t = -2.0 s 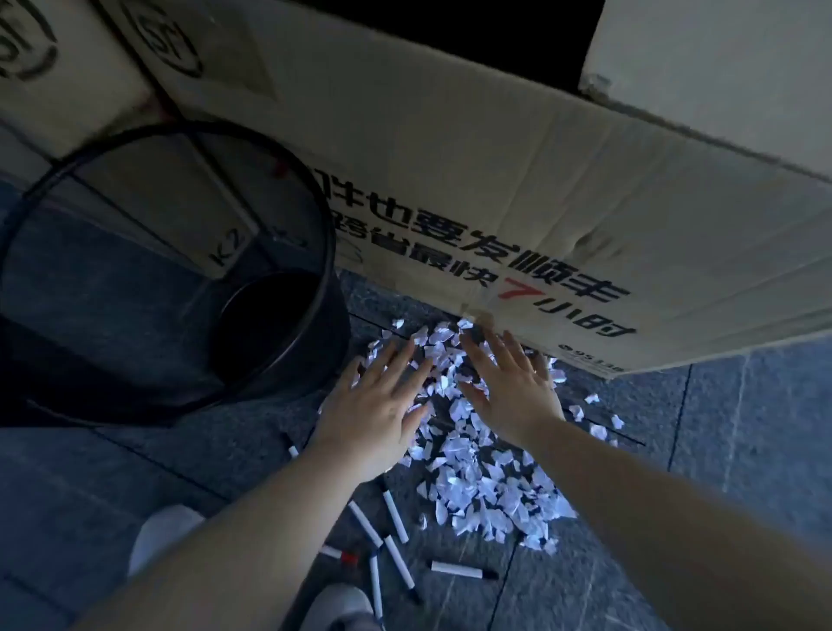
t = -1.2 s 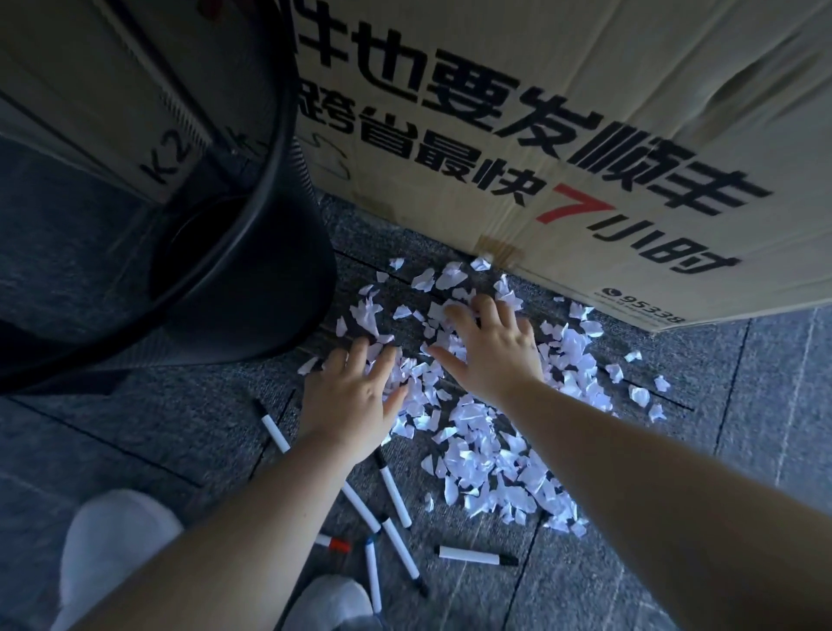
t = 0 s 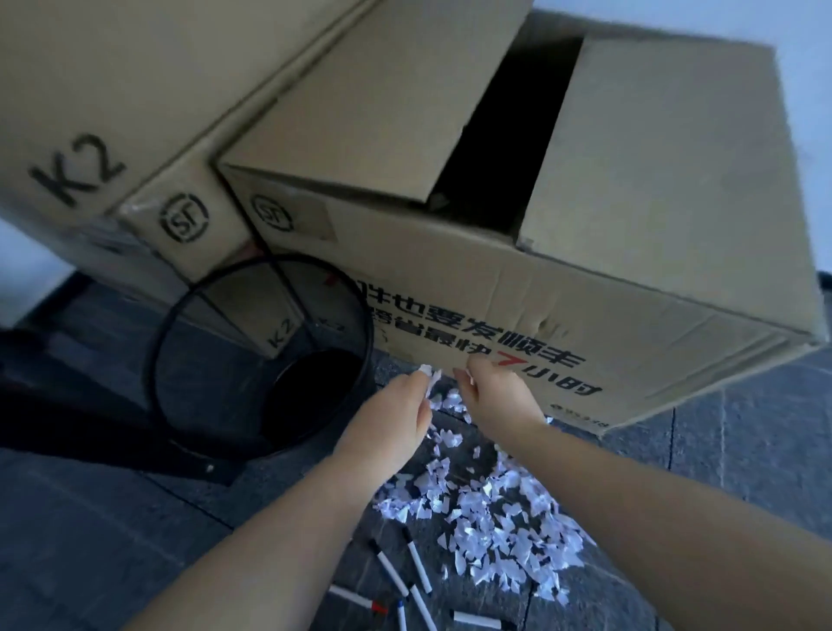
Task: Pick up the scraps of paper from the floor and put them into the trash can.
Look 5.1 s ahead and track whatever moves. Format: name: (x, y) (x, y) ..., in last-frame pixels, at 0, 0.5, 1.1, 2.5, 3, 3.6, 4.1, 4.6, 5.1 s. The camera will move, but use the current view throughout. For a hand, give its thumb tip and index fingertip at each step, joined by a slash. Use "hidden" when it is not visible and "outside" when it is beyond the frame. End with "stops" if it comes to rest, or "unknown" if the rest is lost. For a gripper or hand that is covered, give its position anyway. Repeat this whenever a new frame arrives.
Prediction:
handful of white paper scraps: (428, 377) (243, 299) (273, 399) hidden hidden hidden hidden hidden hidden
handful of white paper scraps: (471, 379) (316, 262) (305, 388) hidden hidden hidden hidden hidden hidden
handful of white paper scraps: hidden hidden hidden hidden (445, 485) (458, 494) (442, 465) (446, 406) (336, 286)
handful of white paper scraps: hidden hidden hidden hidden (512, 474) (504, 481) (498, 467) (477, 399) (412, 301)
left hand: (427, 393)/(425, 401) (238, 310)/(240, 319) (257, 354)/(234, 316) (464, 435)/(462, 389) (470, 491)/(457, 438) (468, 515)/(461, 479) (433, 460)/(429, 457) (439, 408)/(432, 408) (329, 282)/(308, 290)
right hand: (461, 374)/(470, 383) (299, 252)/(327, 270) (263, 324)/(267, 294) (470, 430)/(471, 390) (485, 461)/(492, 428) (483, 477)/(493, 466) (489, 452)/(500, 466) (472, 393)/(485, 407) (392, 267)/(422, 289)

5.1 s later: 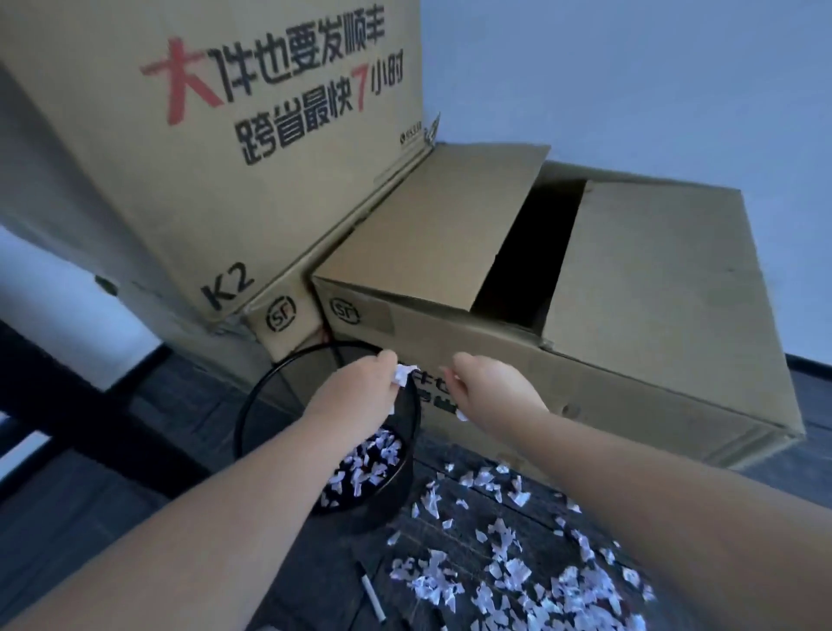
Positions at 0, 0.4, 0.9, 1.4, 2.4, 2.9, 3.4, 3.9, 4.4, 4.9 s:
handful of white paper scraps: (400, 376) (313, 400) (327, 467) hidden hidden hidden hidden hidden hidden hidden
handful of white paper scraps: (458, 390) (349, 386) (350, 443) hidden hidden hidden hidden hidden hidden hidden
handful of white paper scraps: hidden hidden hidden hidden hidden hidden (507, 574) (513, 594) (515, 582) (473, 519)
handful of white paper scraps: hidden hidden hidden hidden hidden hidden (553, 599) (557, 604) (541, 573) (532, 524)
left hand: (396, 374)/(382, 379) (302, 401)/(292, 409) (323, 420)/(308, 384) (333, 408)/(320, 365) (500, 472)/(493, 429) (488, 496)/(477, 461) (525, 583)/(516, 534) outside/(529, 563) (501, 586)/(507, 575) (468, 512)/(464, 512)
right hand: (443, 364)/(465, 381) (333, 360)/(355, 370) (331, 399)/(338, 394) (362, 402)/(357, 378) (511, 482)/(503, 453) (494, 495)/(487, 469) (527, 573)/(523, 536) (541, 614)/(546, 571) (535, 572)/(544, 569) (527, 515)/(536, 523)

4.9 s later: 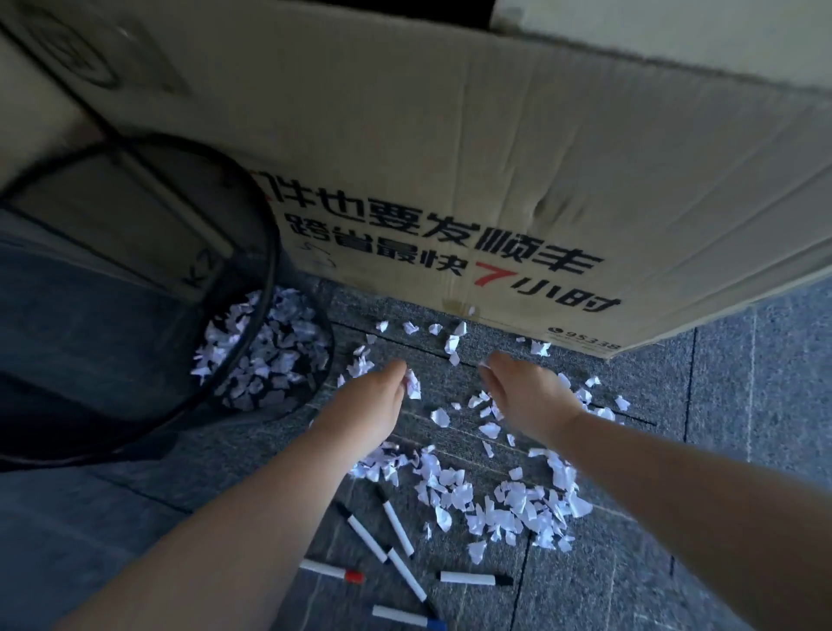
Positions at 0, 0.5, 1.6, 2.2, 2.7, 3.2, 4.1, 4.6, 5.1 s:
handful of white paper scraps: (411, 384) (336, 244) (161, 360) hidden hidden hidden hidden hidden hidden
handful of white paper scraps: (489, 377) (417, 232) (206, 335) hidden hidden hidden hidden hidden hidden
left hand: (401, 378)/(398, 377) (322, 235)/(307, 255) (133, 293)/(101, 237) (165, 214)/(136, 133) (419, 308)/(418, 234) (408, 359)/(402, 312) (450, 362)/(432, 320) (456, 417)/(452, 374) (465, 522)/(469, 432)
right hand: (482, 369)/(495, 376) (403, 230)/(435, 249) (99, 256)/(124, 226) (215, 256)/(199, 173) (395, 326)/(397, 286) (422, 354)/(419, 313) (509, 386)/(514, 342) (535, 401)/(538, 365) (522, 509)/(533, 430)

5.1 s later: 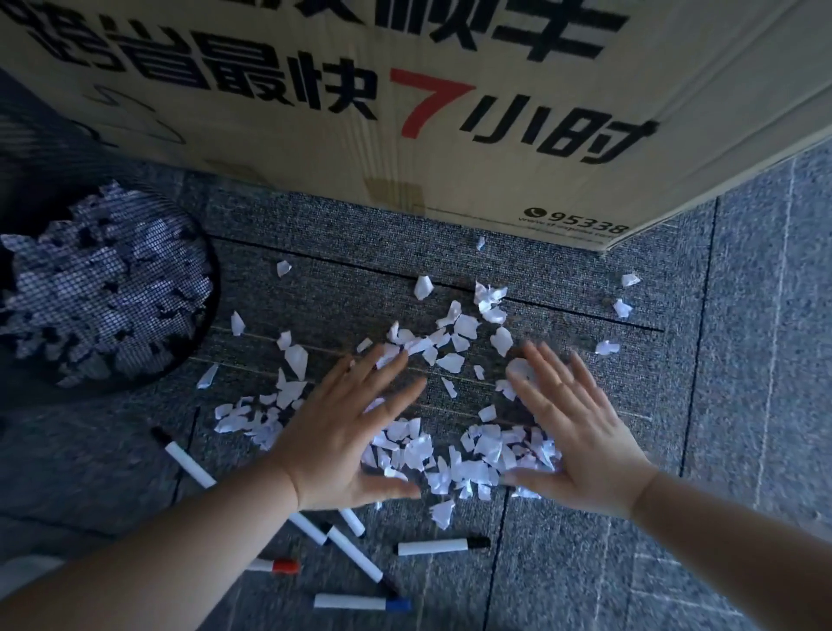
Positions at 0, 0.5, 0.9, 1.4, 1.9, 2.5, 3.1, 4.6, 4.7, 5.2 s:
handful of white paper scraps: (397, 442) (419, 392) (408, 356) (357, 296) hidden hidden outside hidden hidden hidden
handful of white paper scraps: (510, 449) (482, 385) (466, 340) (433, 275) outside hidden outside hidden hidden hidden
handful of white paper scraps: hidden hidden hidden hidden hidden hidden hidden (399, 345) (399, 345) (418, 347)
left hand: (423, 490)/(422, 372) (438, 420)/(429, 334) (407, 360)/(382, 369) (353, 273)/(332, 296) unknown
right hand: (496, 465)/(507, 361) (459, 408)/(468, 328) (458, 328)/(484, 342) (435, 274)/(467, 309) unknown

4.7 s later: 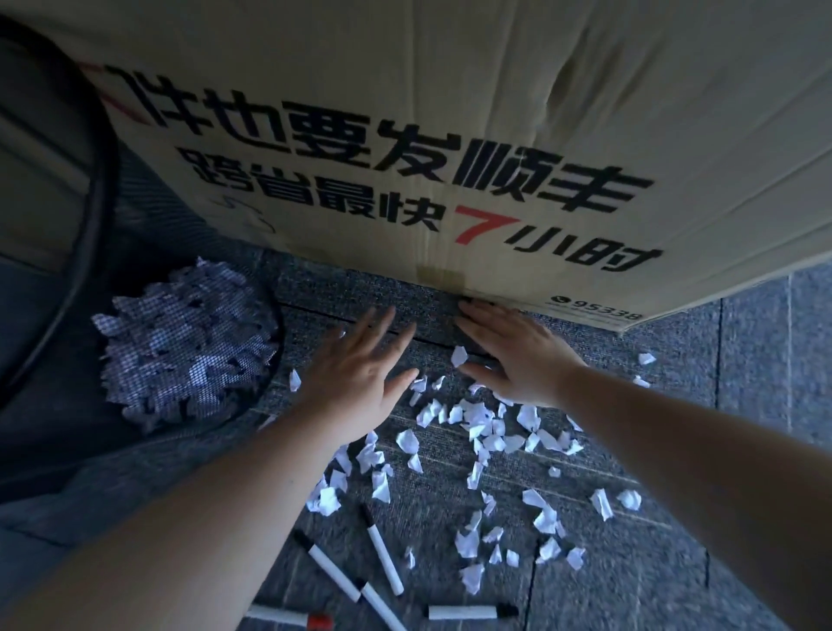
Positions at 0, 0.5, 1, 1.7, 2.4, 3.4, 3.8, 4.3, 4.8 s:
handful of white paper scraps: (439, 410) (456, 412) (493, 414) (502, 427) (499, 430) (479, 437) (466, 427) (408, 387) (402, 211)
handful of white paper scraps: (504, 424) (508, 426) (563, 437) (591, 459) (554, 457) (503, 445) (495, 432) (505, 388) (463, 304)
left hand: (419, 370)/(409, 325) (445, 408)/(437, 352) (501, 403)/(491, 342) (528, 475)/(515, 388) (516, 480)/(520, 397) (491, 459)/(474, 406) (464, 437)/(466, 418) (402, 394)/(394, 393) (398, 232)/(364, 247)
right hand: (461, 363)/(457, 314) (493, 379)/(493, 341) (578, 380)/(591, 340) (575, 487)/(585, 426) (507, 531)/(543, 429) (473, 486)/(489, 401) (474, 434)/(500, 426) (494, 381)/(510, 395) (437, 290)/(461, 310)

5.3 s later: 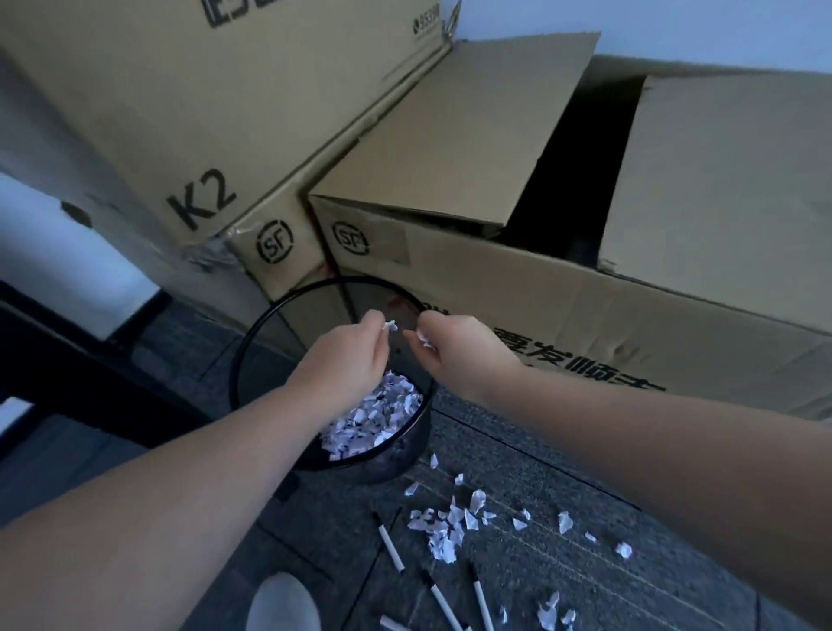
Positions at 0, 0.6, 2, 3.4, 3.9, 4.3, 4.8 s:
handful of white paper scraps: (387, 328) (342, 378) hidden hidden hidden hidden hidden
handful of white paper scraps: (425, 341) (370, 346) hidden hidden hidden hidden hidden
handful of white paper scraps: (445, 527) (445, 527) (445, 527) (456, 520) (471, 520) (468, 525) (467, 526)
handful of white paper scraps: hidden hidden hidden (549, 542) (531, 539) (520, 532) (517, 523)
left hand: (388, 329)/(373, 341) (343, 359)/(329, 334) (544, 466)/(543, 416) (511, 566)/(490, 481) (510, 538)/(494, 481) (493, 532)/(476, 505) (482, 528)/(465, 512)
right hand: (406, 331)/(432, 341) (338, 337)/(350, 338) (533, 529)/(528, 470) outside/(571, 574) (519, 566)/(513, 504) (500, 552)/(494, 506) (493, 541)/(493, 512)

